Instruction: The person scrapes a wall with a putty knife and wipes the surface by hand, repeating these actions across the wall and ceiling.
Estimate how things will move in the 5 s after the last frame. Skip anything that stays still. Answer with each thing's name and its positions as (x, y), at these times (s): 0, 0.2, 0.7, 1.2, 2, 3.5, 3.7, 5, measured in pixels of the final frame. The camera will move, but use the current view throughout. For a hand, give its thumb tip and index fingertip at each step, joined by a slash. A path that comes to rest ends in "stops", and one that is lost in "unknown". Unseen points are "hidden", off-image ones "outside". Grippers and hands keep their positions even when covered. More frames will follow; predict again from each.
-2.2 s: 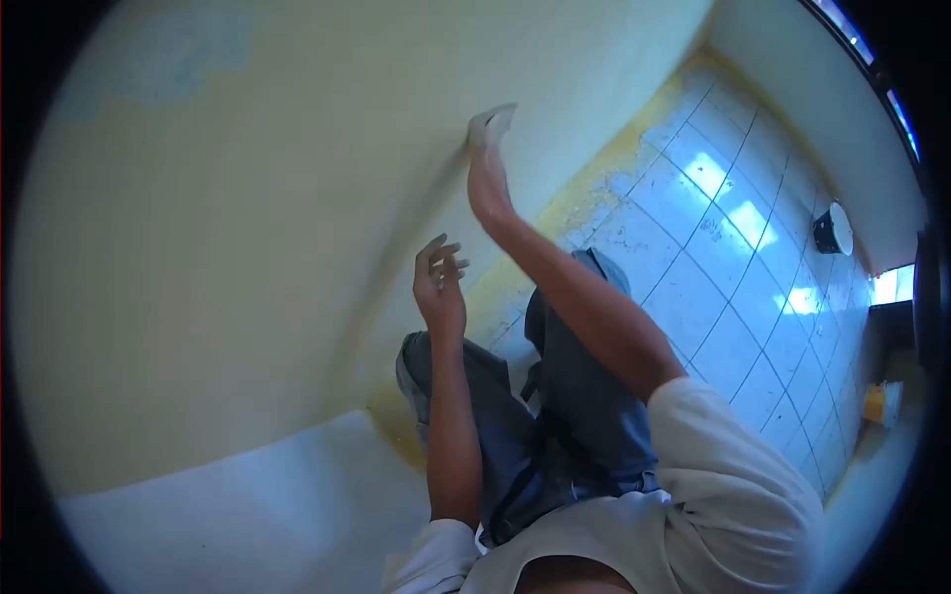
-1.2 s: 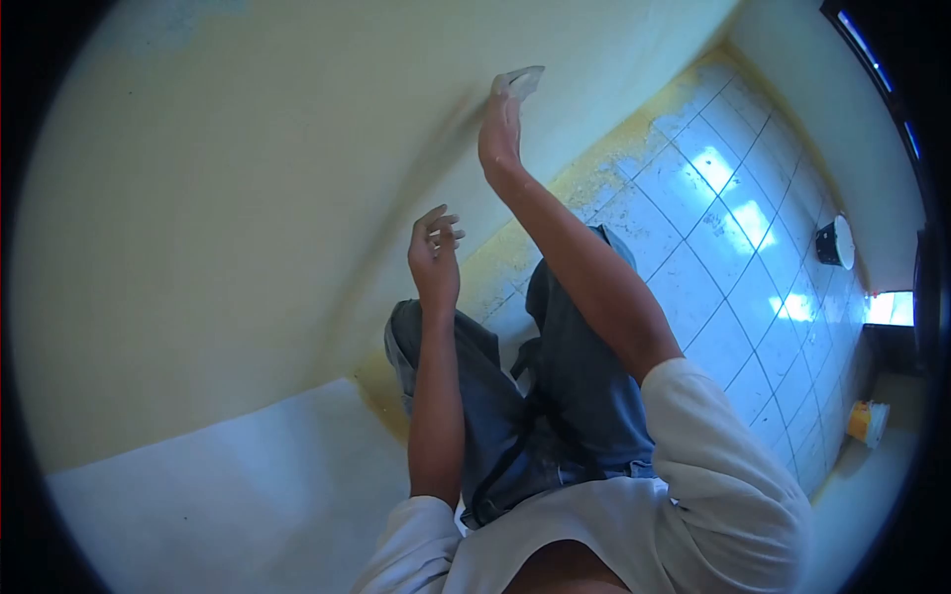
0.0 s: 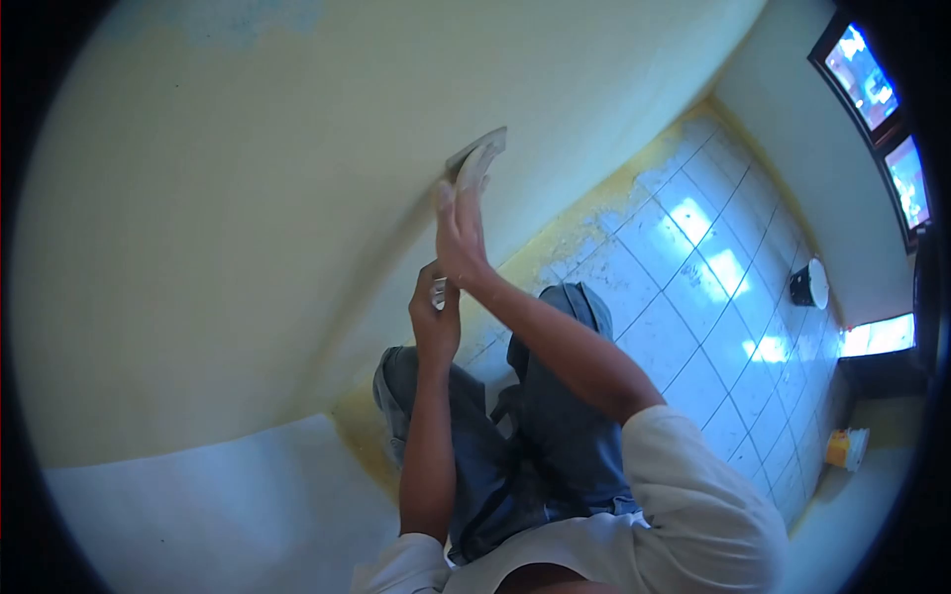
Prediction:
small gray sandpaper sheet: (478, 150) (510, 129) (512, 118) (456, 142) (492, 180) (421, 213) (422, 214) (430, 222)
left hand: (449, 274)/(449, 258) (450, 279)/(447, 264) (445, 284)/(444, 269) (425, 288)/(423, 264) (380, 305)/(375, 282) (437, 274)/(414, 250) (430, 272)/(408, 245) (432, 259)/(406, 252)
right hand: (443, 175)/(492, 142) (449, 170)/(498, 140) (452, 152)/(506, 124) (401, 190)/(455, 136) (449, 185)/(490, 166) (451, 230)/(445, 215) (449, 220)/(453, 217) (468, 207)/(455, 199)

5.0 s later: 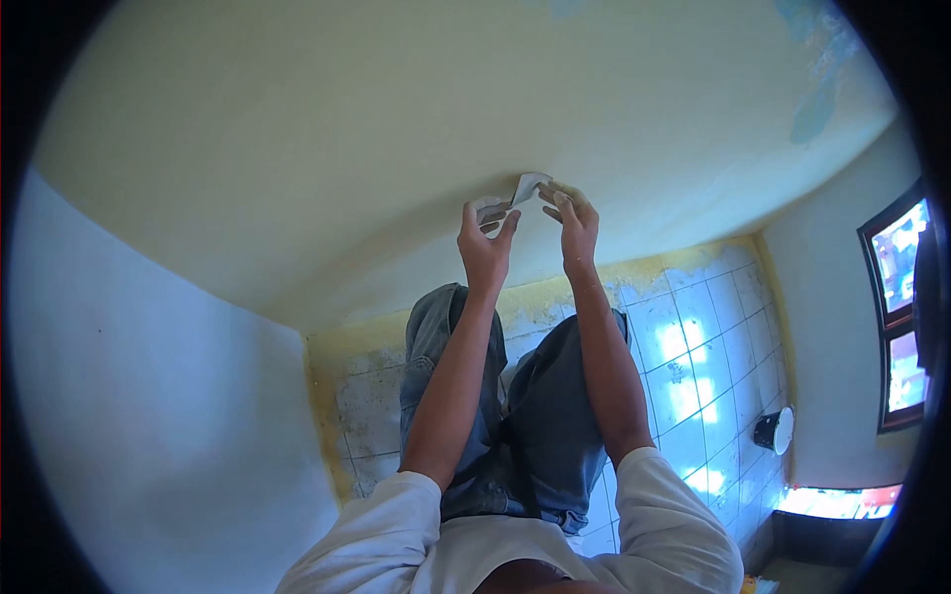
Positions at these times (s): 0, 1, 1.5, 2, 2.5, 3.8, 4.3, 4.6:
small gray sandpaper sheet: (528, 187) (507, 223) (510, 227) (515, 228) (515, 227) (514, 229) stops
left hand: (517, 213)/(498, 199) (487, 227)/(483, 219) (490, 228)/(486, 222) (493, 227)/(489, 222) (493, 228)/(490, 223) (498, 236)/(493, 231) stops
right hand: (561, 192)/(551, 184) (562, 233)/(565, 241) (570, 226)/(578, 234) (585, 214)/(590, 239) (582, 209)/(584, 235) (536, 243)/(541, 207) stops

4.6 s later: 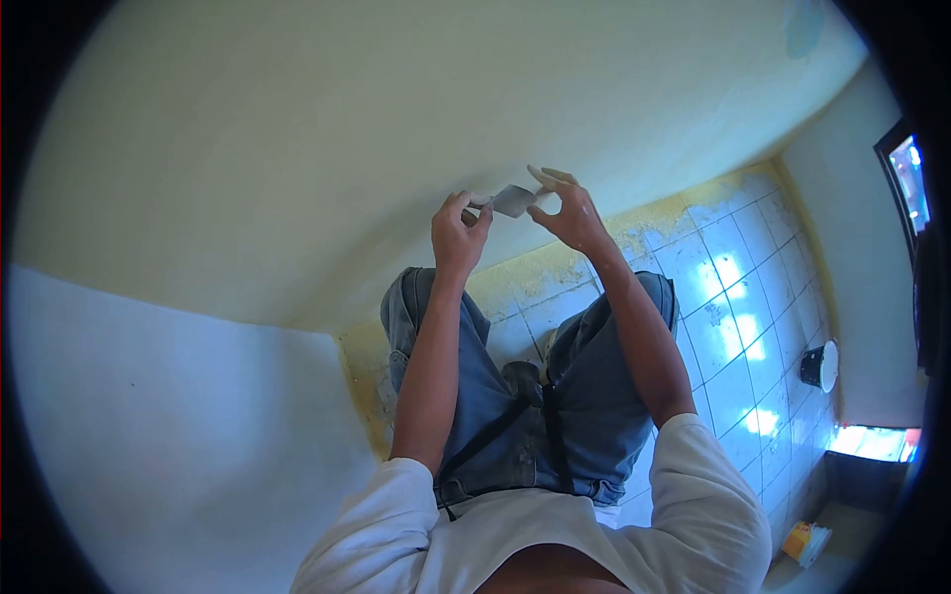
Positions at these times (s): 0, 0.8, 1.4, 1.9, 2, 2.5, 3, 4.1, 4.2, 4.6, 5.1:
small gray sandpaper sheet: (510, 200) (457, 204) (393, 231) (372, 231) (371, 233) (380, 232) (372, 230) (365, 140) (372, 140) (441, 106) (426, 65)
left hand: (488, 206)/(482, 203) (431, 221)/(425, 217) (368, 256)/(368, 250) (353, 260)/(354, 255) (351, 262)/(353, 257) (359, 259)/(360, 256) (364, 265)/(365, 260) (340, 253)/(343, 245) (334, 256)/(337, 249) (336, 257)/(343, 250) (363, 247)/(367, 242)
right hand: (533, 209)/(528, 173) (487, 195)/(495, 171) (455, 263)/(451, 242) (452, 280)/(442, 250) (450, 258)/(435, 217) (429, 226)/(417, 198) (397, 254)/(377, 240) (336, 181)/(366, 132) (354, 183)/(383, 130) (408, 142)/(454, 103) (404, 117)/(440, 64)

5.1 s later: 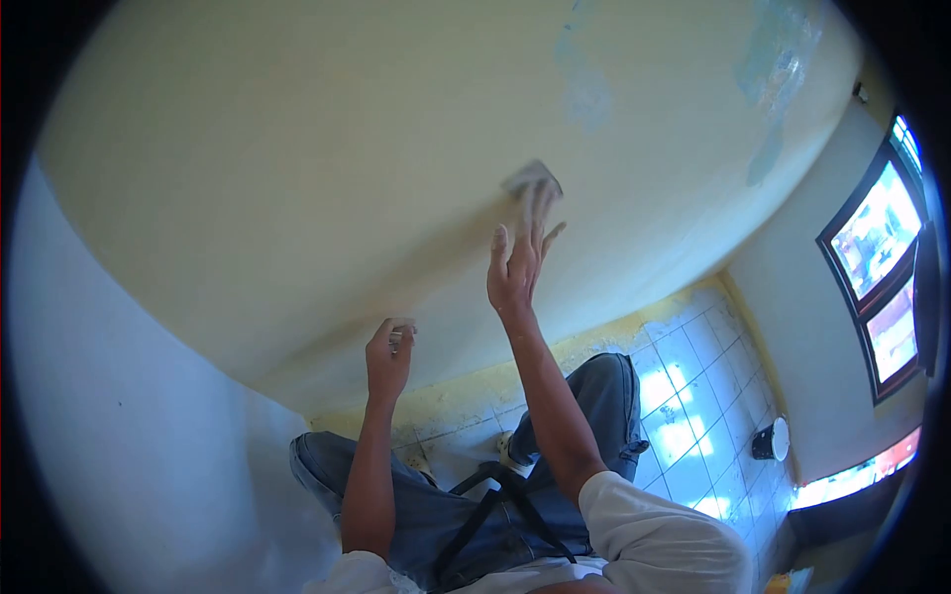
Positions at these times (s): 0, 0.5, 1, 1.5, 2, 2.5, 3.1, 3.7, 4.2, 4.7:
small gray sandpaper sheet: (533, 186) (585, 142) (562, 241) (556, 214) (531, 122) (549, 185) (529, 118) (557, 115) (544, 54) (564, 9)
left hand: (408, 329)/(411, 326) (433, 328)/(433, 326) (433, 328)/(433, 327) (439, 327)/(439, 325) (445, 328)/(443, 327) (443, 328)/(442, 327) (445, 332)/(443, 329) (450, 336)/(447, 332) (438, 334)/(436, 329) (448, 341)/(447, 334)
right hand: (505, 223)/(542, 188) (531, 141)/(579, 140) (544, 226)/(555, 230) (516, 238)/(552, 214) (469, 178)/(520, 126) (482, 170)/(534, 170) (480, 183)/(492, 134) (489, 159)/(534, 114) (489, 125)/(513, 65) (521, 81)/(548, 19)

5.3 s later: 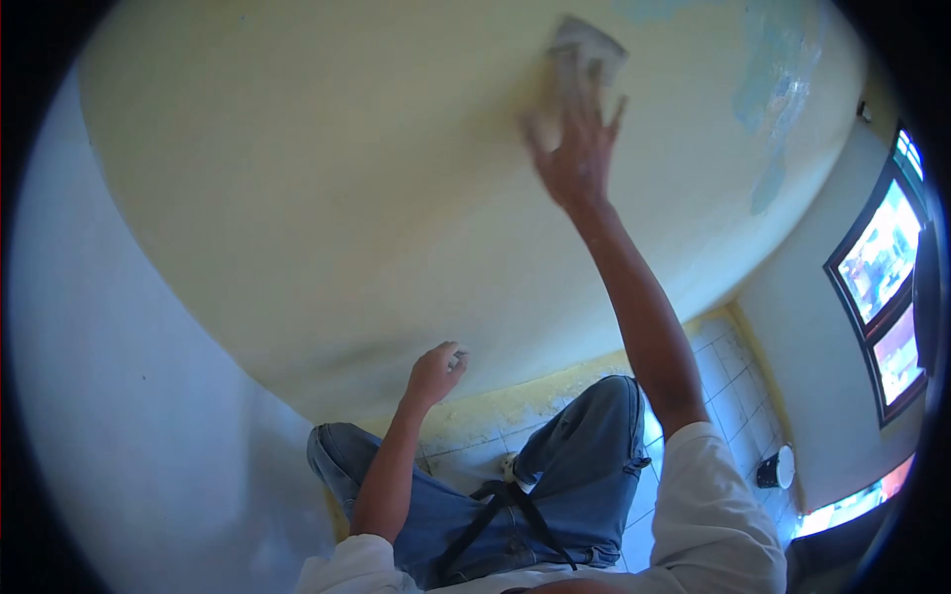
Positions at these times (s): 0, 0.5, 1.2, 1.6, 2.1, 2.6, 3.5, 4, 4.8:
small gray sandpaper sheet: (587, 50) (592, 61) (442, 70) (554, 25) (534, 33) (431, 82) (485, 146) (462, 171) (478, 221)
left hand: (467, 360)/(467, 356) (468, 362)/(467, 356) (463, 363)/(462, 357) (461, 363)/(461, 356) (454, 364)/(453, 357) (438, 367)/(437, 361) (439, 369)/(438, 364) (443, 379)/(438, 370) (446, 393)/(434, 378)
right hand: (524, 109)/(552, 56) (532, 111)/(563, 63) (454, 152)/(431, 107) (504, 87)/(529, 36) (504, 112)/(518, 49) (465, 146)/(443, 92) (498, 213)/(473, 180) (495, 222)/(459, 199) (505, 266)/(477, 244)

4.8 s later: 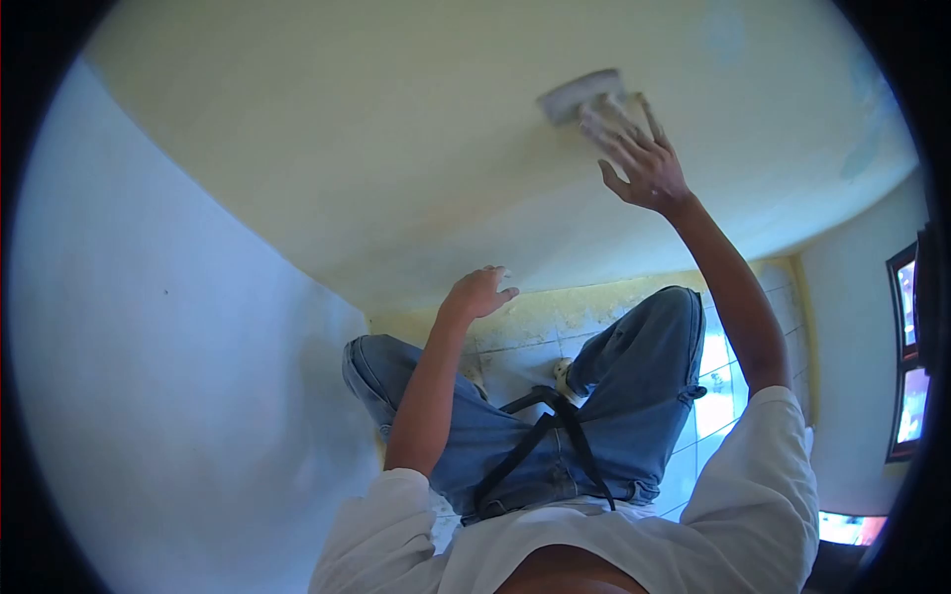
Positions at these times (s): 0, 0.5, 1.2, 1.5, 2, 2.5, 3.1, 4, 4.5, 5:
small gray sandpaper sheet: (582, 97) (596, 155) (614, 161) (573, 153) (584, 159) (575, 182) (589, 178) (601, 124) (582, 142) (598, 165)
left hand: (515, 292)/(501, 273) (530, 269)/(519, 252) (582, 219)/(588, 183) (611, 180)/(582, 145) (633, 187)/(576, 150) (610, 208)/(575, 172) (633, 199)/(581, 166) (654, 146)/(586, 107) (640, 188)/(600, 140) (625, 209)/(618, 162)
right hand: (609, 156)/(582, 123) (565, 226)/(573, 172) (594, 216)/(621, 161) (656, 186)/(658, 153) (676, 189)/(663, 176) (679, 178)/(656, 189) (679, 178)/(655, 176) (706, 188)/(678, 176) (705, 185)/(677, 173) (719, 193)/(693, 178)

